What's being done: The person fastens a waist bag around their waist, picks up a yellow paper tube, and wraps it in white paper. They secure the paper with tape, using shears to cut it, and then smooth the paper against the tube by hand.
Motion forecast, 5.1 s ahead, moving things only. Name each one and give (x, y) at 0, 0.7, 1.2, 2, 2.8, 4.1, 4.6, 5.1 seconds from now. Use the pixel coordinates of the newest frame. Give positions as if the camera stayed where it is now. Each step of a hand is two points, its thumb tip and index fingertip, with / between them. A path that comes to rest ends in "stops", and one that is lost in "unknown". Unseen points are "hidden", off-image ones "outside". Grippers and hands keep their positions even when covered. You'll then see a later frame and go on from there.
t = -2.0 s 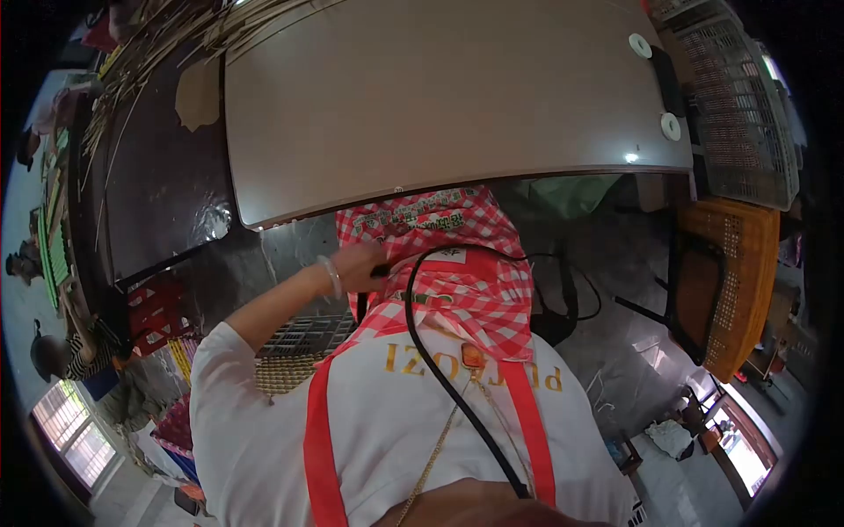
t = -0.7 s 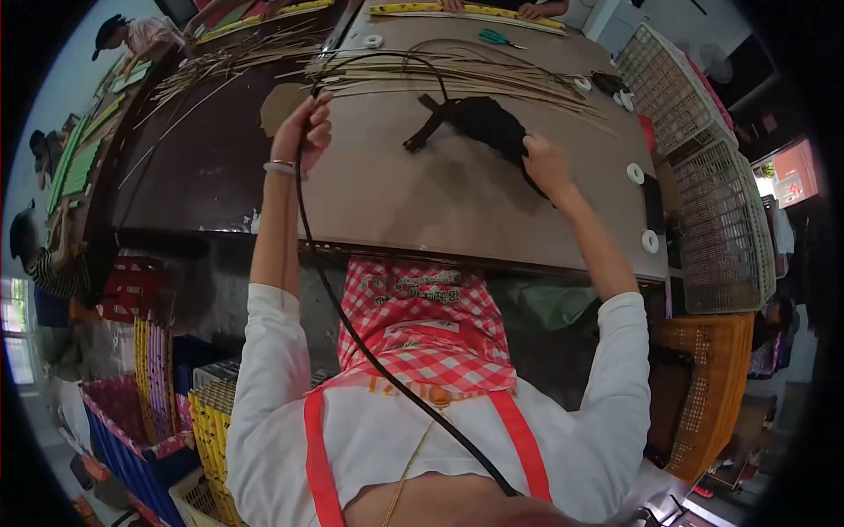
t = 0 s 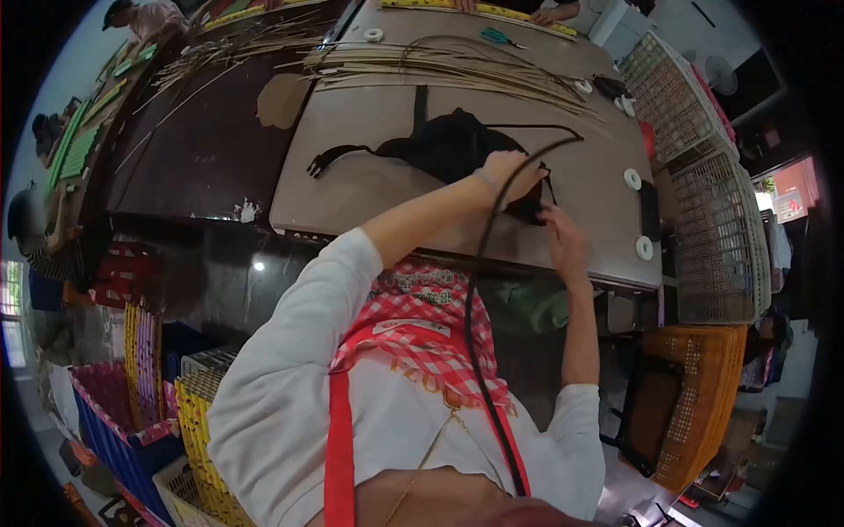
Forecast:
black waist bag: (455, 148) (461, 153) (472, 164) (480, 172) (479, 171) (467, 168) (472, 162) (435, 176)
black cable: (472, 283) (333, 301) (333, 301) (333, 301) (333, 301) (333, 301) (406, 339) (654, 444)
left hand: (536, 186)/(525, 181) (358, 176)/(356, 154) (392, 219)/(414, 201) (438, 240)/(439, 206) (424, 220)/(426, 216) (306, 323)/(310, 321) (506, 209)/(543, 179) (428, 128)/(394, 120)
right hand: (548, 222)/(543, 217) (475, 118)/(481, 116) (648, 159)/(650, 155) (478, 249)/(473, 244) (465, 228)/(457, 224) (498, 271)/(497, 267) (385, 345)/(372, 334) (657, 372)/(662, 370)

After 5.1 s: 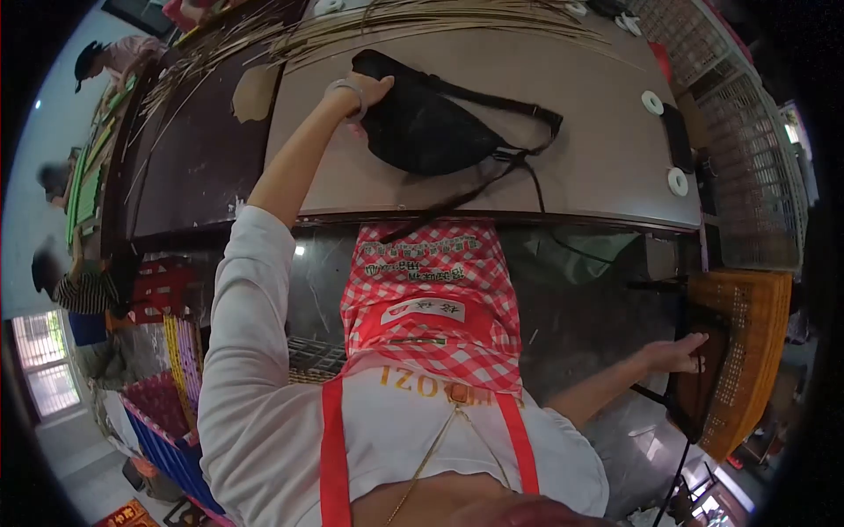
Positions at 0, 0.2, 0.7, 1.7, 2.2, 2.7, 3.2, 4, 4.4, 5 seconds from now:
black waist bag: (425, 129) (422, 132) (443, 144) (426, 131) (426, 130) (439, 131) stops
yellow patterned paper tube: hidden hidden hidden hidden hidden hidden hidden (273, 125) (345, 52) (425, 78)
black cable: (692, 428) (673, 373) (524, 196) stops
left hand: (399, 81)/(364, 81) (370, 114)/(349, 92) (391, 166)/(394, 120) (377, 186)/(378, 152) (365, 154)/(347, 113) (323, 361)/(318, 356) (282, 430)/(275, 429) (216, 274)/(177, 256) (482, 45)/(491, 32) (533, 93)/(539, 84)
right hand: (701, 334)/(706, 331) (663, 270)/(665, 264) (521, 103)/(533, 80) (489, 182)/(479, 124) (498, 159)/(466, 99) (366, 325)/(340, 315) (358, 332)/(351, 317) (375, 288)/(361, 264) (371, 293)/(366, 270) (413, 289)/(409, 266)

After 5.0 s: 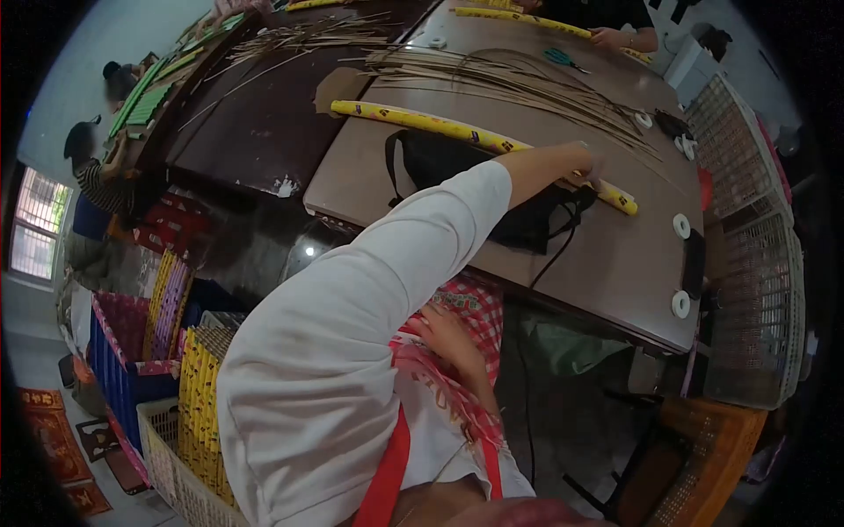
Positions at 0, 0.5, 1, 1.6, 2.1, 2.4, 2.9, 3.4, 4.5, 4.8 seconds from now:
yellow patterned paper tube: (491, 141) (463, 143) (463, 143) (463, 143) (463, 143) (463, 143) (463, 143) (463, 143) (460, 142) (475, 151)
left hand: (578, 187)/(586, 181) (349, 335)/(356, 329) (333, 350)/(341, 337) (343, 343)/(347, 330) (325, 278)/(325, 275) (237, 167)/(244, 131) (96, 174)/(89, 149) (114, 295)/(96, 302) (379, 115)/(387, 109) (392, 118)/(398, 108)
right hand: (413, 322)/(416, 301) (458, 344)/(460, 346) (476, 260)/(480, 268) (471, 267)/(478, 276) (490, 355)/(498, 364) (604, 285)/(588, 225) unknown

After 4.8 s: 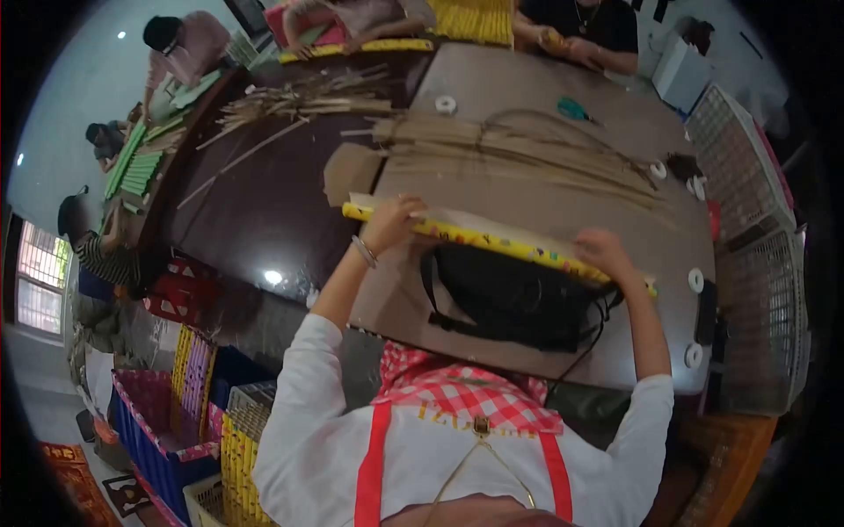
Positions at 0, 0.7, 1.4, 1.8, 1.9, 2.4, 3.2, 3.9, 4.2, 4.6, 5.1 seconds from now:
yellow patterned paper tube: (504, 245) (500, 243) (507, 224) (511, 225) (513, 226) (524, 252) stops
left hand: (418, 220)/(423, 208) (425, 234)/(426, 224) (438, 215)/(438, 209) (437, 222)/(441, 200) (435, 219)/(437, 206) (431, 236)/(453, 222) (423, 244)/(446, 233) (420, 246)/(444, 232) (422, 268)/(433, 255) (438, 284)/(443, 276) (454, 298)/(476, 275)
right hand: (578, 254)/(578, 243) (568, 269)/(570, 259) (580, 252)/(581, 237) (575, 250)/(580, 233) (573, 250)/(579, 236) (588, 280)/(594, 268) (589, 285)/(591, 269) (579, 334)/(582, 319) (565, 355)/(569, 344) (600, 312)/(603, 300) (556, 334)/(566, 305)

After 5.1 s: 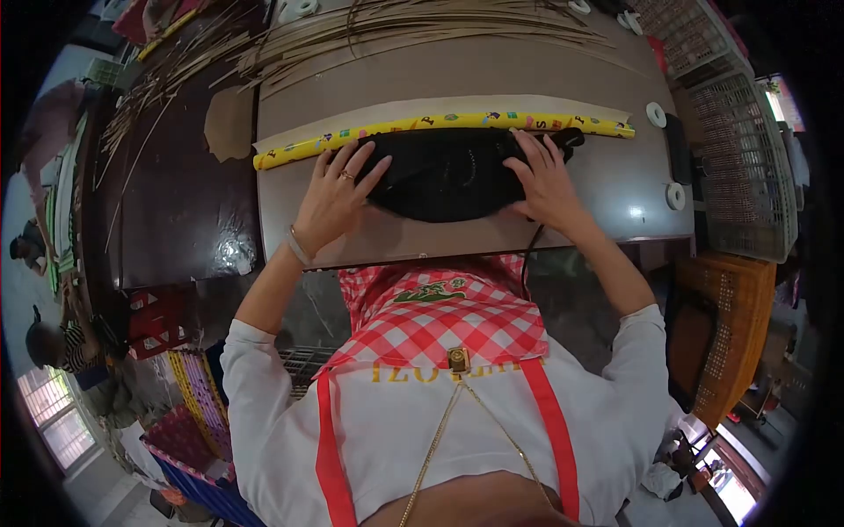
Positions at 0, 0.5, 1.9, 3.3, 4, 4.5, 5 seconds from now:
black waist bag: (446, 174) (443, 183) (461, 183) (475, 172) (482, 180) (475, 185) (451, 177)
left hand: (374, 199)/(387, 163) (359, 188)/(365, 171) (376, 170)/(364, 168) (438, 191)/(444, 144) (447, 204)/(452, 161) (448, 211)/(458, 169) (397, 234)/(380, 147)
right hand: (511, 199)/(510, 164) (527, 185)/(523, 174) (516, 155)/(528, 154) (585, 211)/(579, 183) (585, 215)/(584, 173) (576, 212)/(577, 189) (616, 202)/(608, 172)

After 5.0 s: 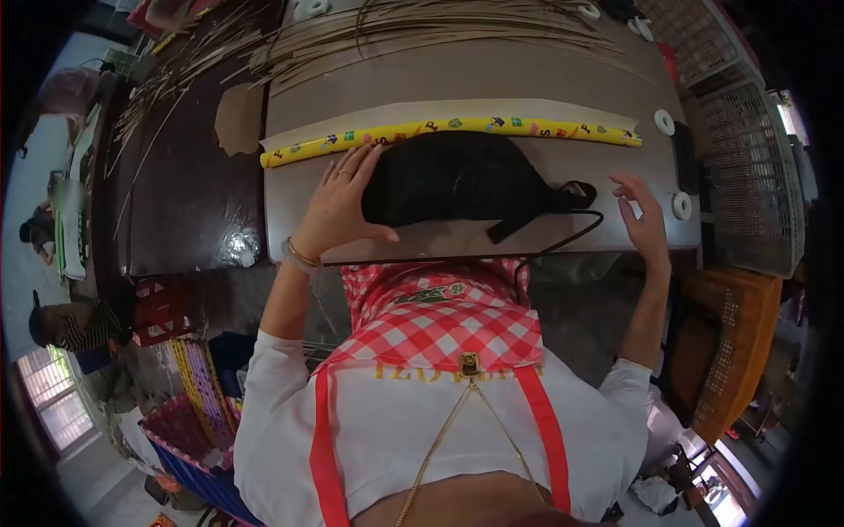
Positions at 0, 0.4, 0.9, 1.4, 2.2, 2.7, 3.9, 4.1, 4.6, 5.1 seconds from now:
yellow patterned paper tube: (451, 125) (451, 125) (443, 128) (450, 128) (458, 129) (488, 133) (408, 138) stops
white tape roll: (682, 206) (682, 206) (682, 206) (682, 206) (682, 206) (682, 206) (495, 185) (498, 192) (468, 158) (473, 163)
left hand: (395, 233)/(380, 147) (383, 227)/(372, 159) (349, 151)/(349, 127) (348, 145)/(348, 127) (350, 157)/(351, 127) (336, 161)/(345, 134) (446, 195)/(462, 174) (449, 225)/(458, 212) (413, 171)/(443, 173) (392, 154)/(409, 143)
right hand: (618, 208)/(610, 177) (509, 218)/(490, 146) (536, 126)/(530, 109) (540, 130)/(537, 116) (546, 135)/(545, 114) (683, 138)/(684, 131) (510, 202)/(497, 187) (494, 177)/(477, 170) (452, 204)/(455, 161) (465, 204)/(465, 176)

